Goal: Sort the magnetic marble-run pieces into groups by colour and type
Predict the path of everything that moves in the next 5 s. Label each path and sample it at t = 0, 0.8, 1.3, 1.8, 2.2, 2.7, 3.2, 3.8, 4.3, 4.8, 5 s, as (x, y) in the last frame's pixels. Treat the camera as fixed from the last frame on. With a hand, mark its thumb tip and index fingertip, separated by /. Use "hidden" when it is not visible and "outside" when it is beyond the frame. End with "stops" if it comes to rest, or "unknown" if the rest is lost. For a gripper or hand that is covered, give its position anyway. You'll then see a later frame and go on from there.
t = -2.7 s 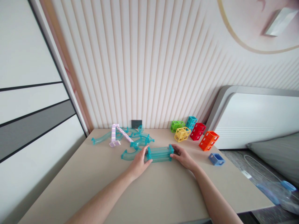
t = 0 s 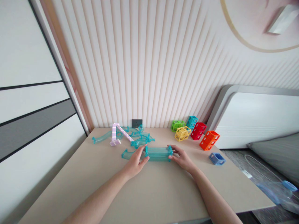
left hand: (148, 157)/(147, 146) (147, 155)/(147, 147) (147, 155)/(147, 146) (148, 155)/(147, 145) (148, 156)/(147, 146) (147, 160)/(148, 149) (146, 165)/(148, 152) (146, 162)/(148, 151) (147, 157)/(147, 147) (147, 154)/(145, 145) (147, 154)/(146, 145)
right hand: (168, 156)/(167, 146) (170, 156)/(168, 146) (170, 156)/(168, 146) (171, 155)/(168, 146) (170, 156)/(168, 147) (170, 162)/(169, 150) (169, 163)/(168, 152) (169, 161)/(168, 151) (168, 157)/(167, 148) (167, 153)/(166, 145) (167, 153)/(166, 144)

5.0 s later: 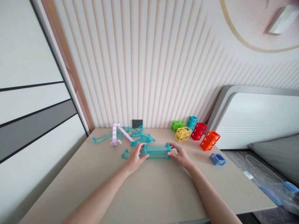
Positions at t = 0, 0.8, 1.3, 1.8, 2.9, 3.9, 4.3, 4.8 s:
right hand: (167, 153)/(166, 144) (169, 152)/(167, 144) (169, 152)/(167, 144) (169, 153)/(167, 145) (168, 156)/(166, 151) (170, 156)/(167, 145) stops

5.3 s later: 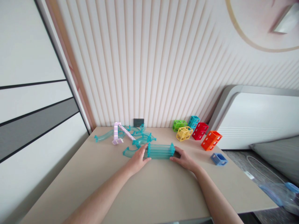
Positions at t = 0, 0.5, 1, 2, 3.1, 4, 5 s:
stack of straight teal tracks: (161, 151) (161, 151) (161, 151) (168, 147) stops
left hand: (149, 158)/(148, 145) (148, 158)/(148, 144) (148, 158)/(148, 144) (150, 163)/(156, 153) (150, 163)/(158, 154) unknown
right hand: (170, 158)/(168, 150) (169, 159)/(167, 151) (169, 159)/(167, 150) (176, 153)/(175, 151) (176, 153)/(175, 152) (177, 152)/(179, 155) (178, 152)/(179, 155)

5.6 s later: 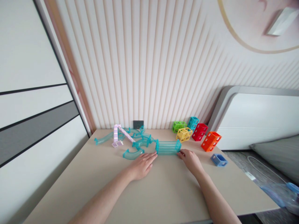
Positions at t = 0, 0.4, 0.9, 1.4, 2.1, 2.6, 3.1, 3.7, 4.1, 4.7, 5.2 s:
stack of straight teal tracks: (168, 147) (168, 147) (168, 146) (169, 142) (169, 141) (169, 141) (169, 140) (168, 138) (167, 136) (164, 132) (164, 129)
left hand: (151, 164)/(159, 155) (151, 164)/(158, 155) (157, 170)/(160, 157) (163, 163)/(162, 153) (156, 151)/(158, 145) (153, 150)/(155, 144) (150, 154)/(152, 147) stops
right hand: (179, 153)/(180, 157) (179, 154)/(179, 157) (179, 153)/(179, 157) (177, 151)/(178, 152) (165, 157)/(167, 149) (163, 156)/(165, 149) (162, 155)/(165, 147) (161, 152)/(163, 144) (159, 150)/(162, 143) (155, 144)/(160, 138) (155, 140)/(159, 135)

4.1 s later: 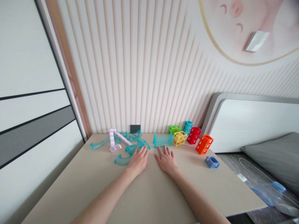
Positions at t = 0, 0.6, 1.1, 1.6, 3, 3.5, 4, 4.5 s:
stack of straight teal tracks: (163, 140) (160, 136) (160, 133) (160, 132) stops
right hand: (155, 154)/(159, 147) (152, 148)/(156, 142) (151, 144)/(156, 139) (151, 142)/(156, 137) (151, 140)/(155, 136) (153, 142)/(155, 139) (168, 129)/(171, 128) (171, 131)/(175, 127)

